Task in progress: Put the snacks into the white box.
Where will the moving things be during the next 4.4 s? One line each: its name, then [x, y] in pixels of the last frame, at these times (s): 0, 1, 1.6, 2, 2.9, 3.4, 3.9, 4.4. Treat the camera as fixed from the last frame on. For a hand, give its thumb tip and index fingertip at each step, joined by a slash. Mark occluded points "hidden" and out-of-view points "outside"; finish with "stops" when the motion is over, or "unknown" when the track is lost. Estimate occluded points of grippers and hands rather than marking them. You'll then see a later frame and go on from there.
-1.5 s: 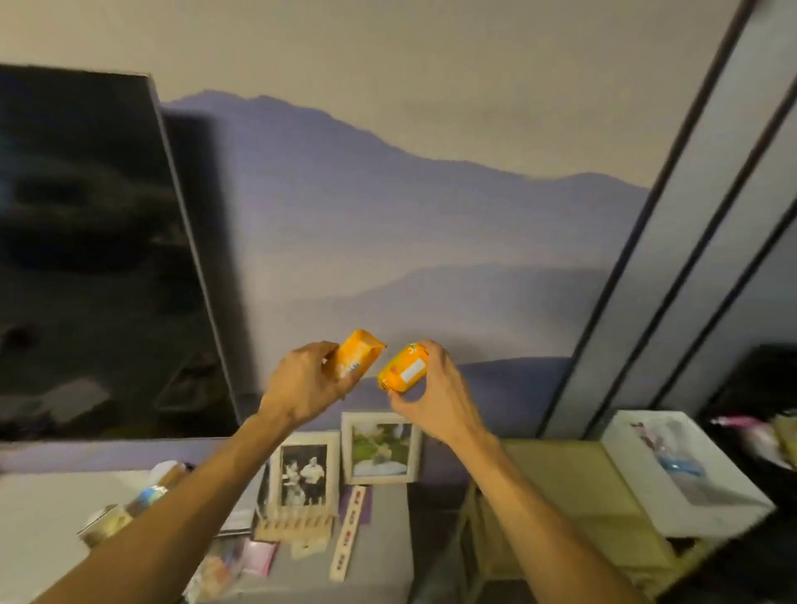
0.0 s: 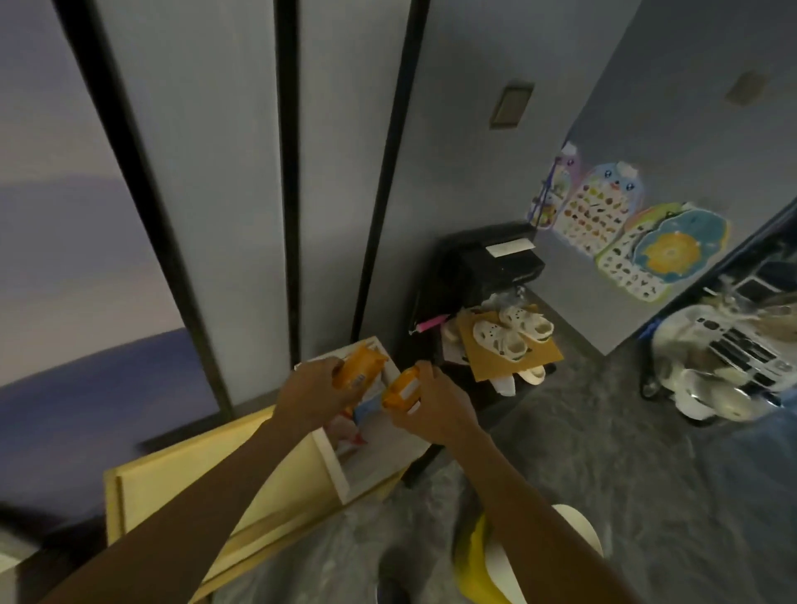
small orange snack pack: [359, 369] [369, 429] [363, 439] stops
small orange snack pack: [401, 390] [378, 421] hidden hidden hidden hidden hidden hidden
left hand: [365, 379]/[349, 372] [363, 434]/[352, 414] [152, 381]/[44, 351] unknown
right hand: [384, 407]/[416, 363] [376, 427]/[378, 399] [255, 321]/[265, 254] outside unknown

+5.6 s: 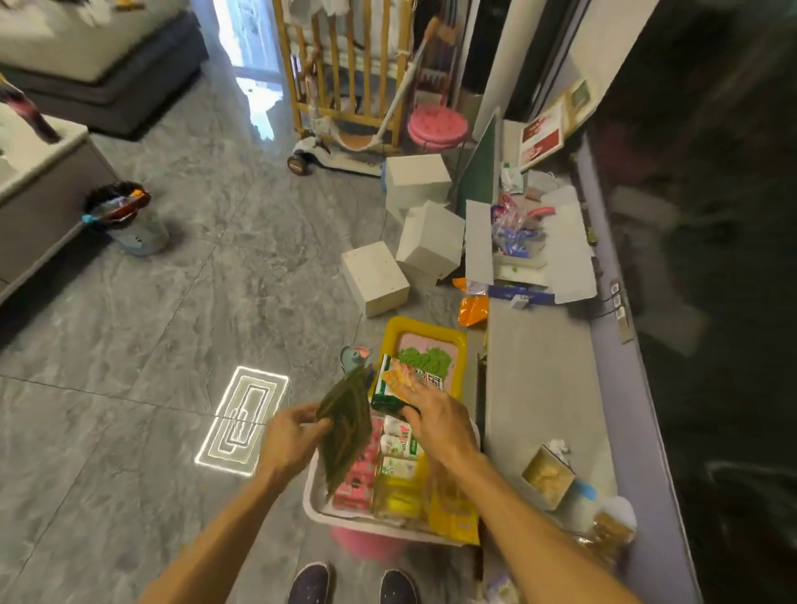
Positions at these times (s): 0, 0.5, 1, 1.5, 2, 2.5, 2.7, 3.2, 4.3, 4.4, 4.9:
green snack bag: [345, 427] [388, 340] outside hidden hidden hidden hidden hidden hidden hidden hidden
green and white biscuit box: [406, 387] [507, 347] outside hidden hidden hidden hidden hidden hidden hidden hidden
left hand: [330, 420]/[336, 414] [377, 298]/[384, 305] outside unknown
right hand: [403, 407]/[396, 379] [498, 380]/[492, 308] outside unknown

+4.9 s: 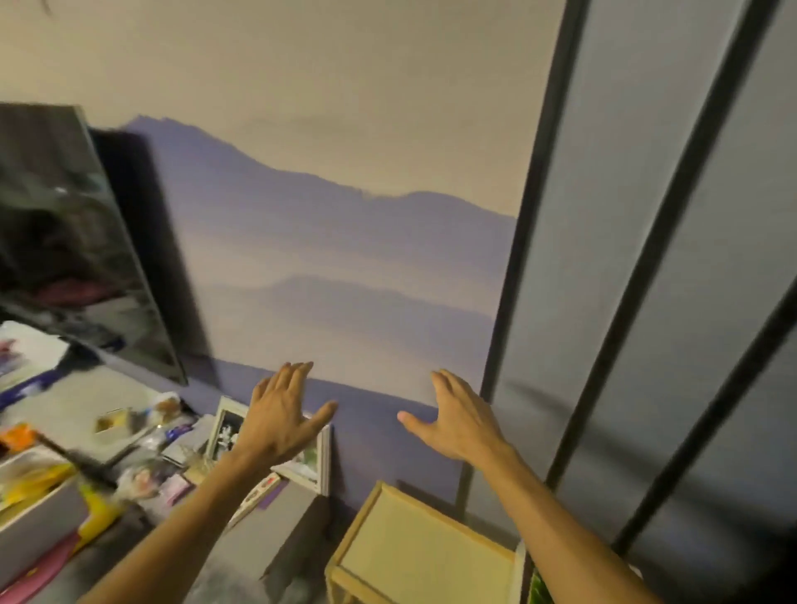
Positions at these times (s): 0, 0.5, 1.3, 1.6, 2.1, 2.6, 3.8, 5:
yellow and clear bread packet: [27, 479] [27, 479] [27, 479] [27, 479] [27, 479] [27, 479] outside [101, 361]
yellow and clear bread packet: [36, 485] [36, 485] [36, 485] [36, 485] [36, 485] [36, 485] [23, 388] [102, 395]
left hand: [337, 398]/[311, 360] [13, 516]/outside outside outside outside outside outside [97, 345]/[121, 323]
right hand: [401, 409]/[437, 365] [153, 457]/[196, 388] outside outside outside outside/[25, 456] [18, 403]/[23, 384] [84, 414]/[128, 385]

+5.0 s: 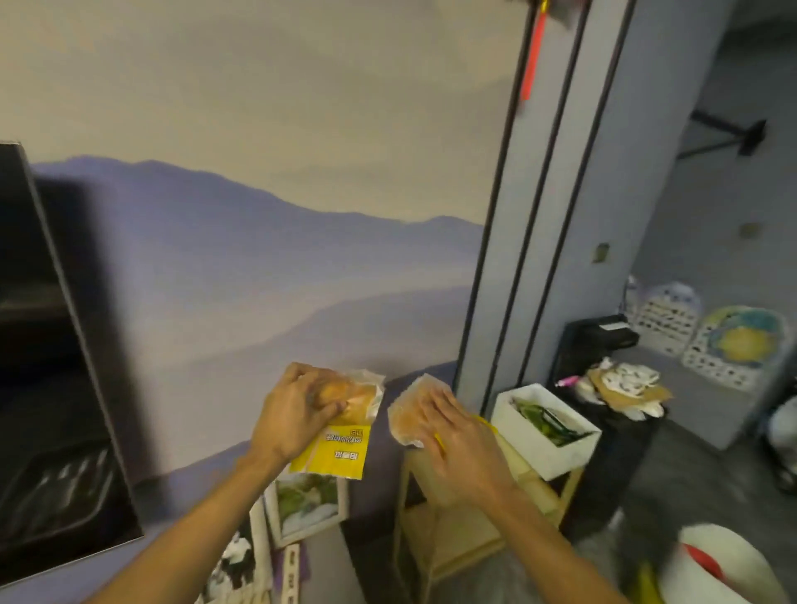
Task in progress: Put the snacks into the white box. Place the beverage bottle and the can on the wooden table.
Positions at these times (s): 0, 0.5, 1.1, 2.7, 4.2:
yellow and clear bread packet: [340, 423] [534, 425] [559, 379] [527, 404] hidden
yellow and clear bread packet: [423, 413] [625, 438] [625, 381] [548, 391] hidden
left hand: [343, 405]/[336, 379] [542, 408]/[534, 386] [567, 365]/[559, 358] [527, 392]/[514, 384] [516, 424]/[463, 426]
right hand: [424, 435]/[425, 399] [621, 452]/[616, 419] [622, 387]/[616, 375] [546, 402]/[539, 389] [510, 387]/[471, 350]

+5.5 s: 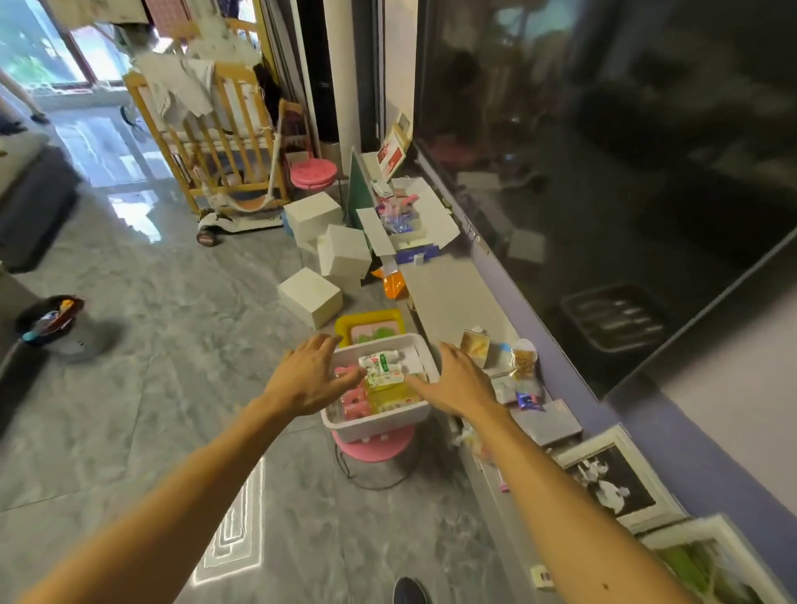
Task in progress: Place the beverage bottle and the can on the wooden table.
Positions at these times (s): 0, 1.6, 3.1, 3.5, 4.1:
yellow drink bottle with white cap: [390, 390] [399, 386] [485, 305] [637, 507] outside
yellow drink bottle with white cap: [396, 402] [397, 413] [522, 370] outside hidden
left hand: [369, 368]/[341, 334] [393, 400]/[389, 382] [480, 340]/[486, 307] [597, 556]/[644, 501] outside
right hand: [406, 373]/[439, 341] [399, 393]/[408, 401] [501, 351]/[535, 355] outside unknown

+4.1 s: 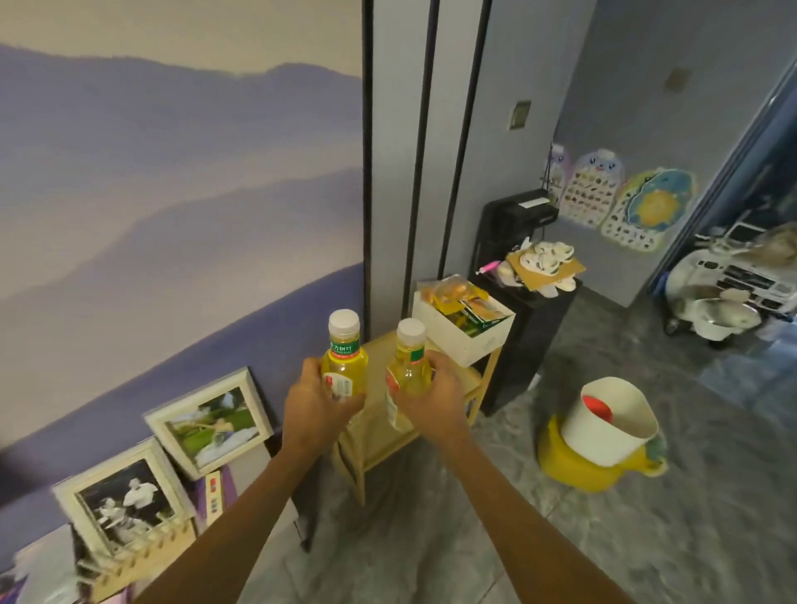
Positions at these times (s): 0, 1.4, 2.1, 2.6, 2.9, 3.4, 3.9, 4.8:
yellow drink bottle with white cap: [344, 364] [385, 324] [390, 328] [397, 325] [397, 325] [397, 325] hidden hidden
yellow drink bottle with white cap: [408, 376] [409, 325] [409, 327] [409, 329] [409, 329] [409, 329] hidden hidden
left hand: [369, 390]/[333, 365] [399, 331]/[378, 330] [407, 334]/[381, 332] [383, 289]/[352, 279] [357, 246]/[318, 234] [303, 288]/[239, 282] outside unknown
right hand: [390, 371]/[416, 354] [401, 325]/[412, 311] [404, 332]/[417, 310] [405, 279]/[414, 259] [397, 235]/[407, 216] [349, 255]/[346, 230] [160, 520]/[123, 436] outside

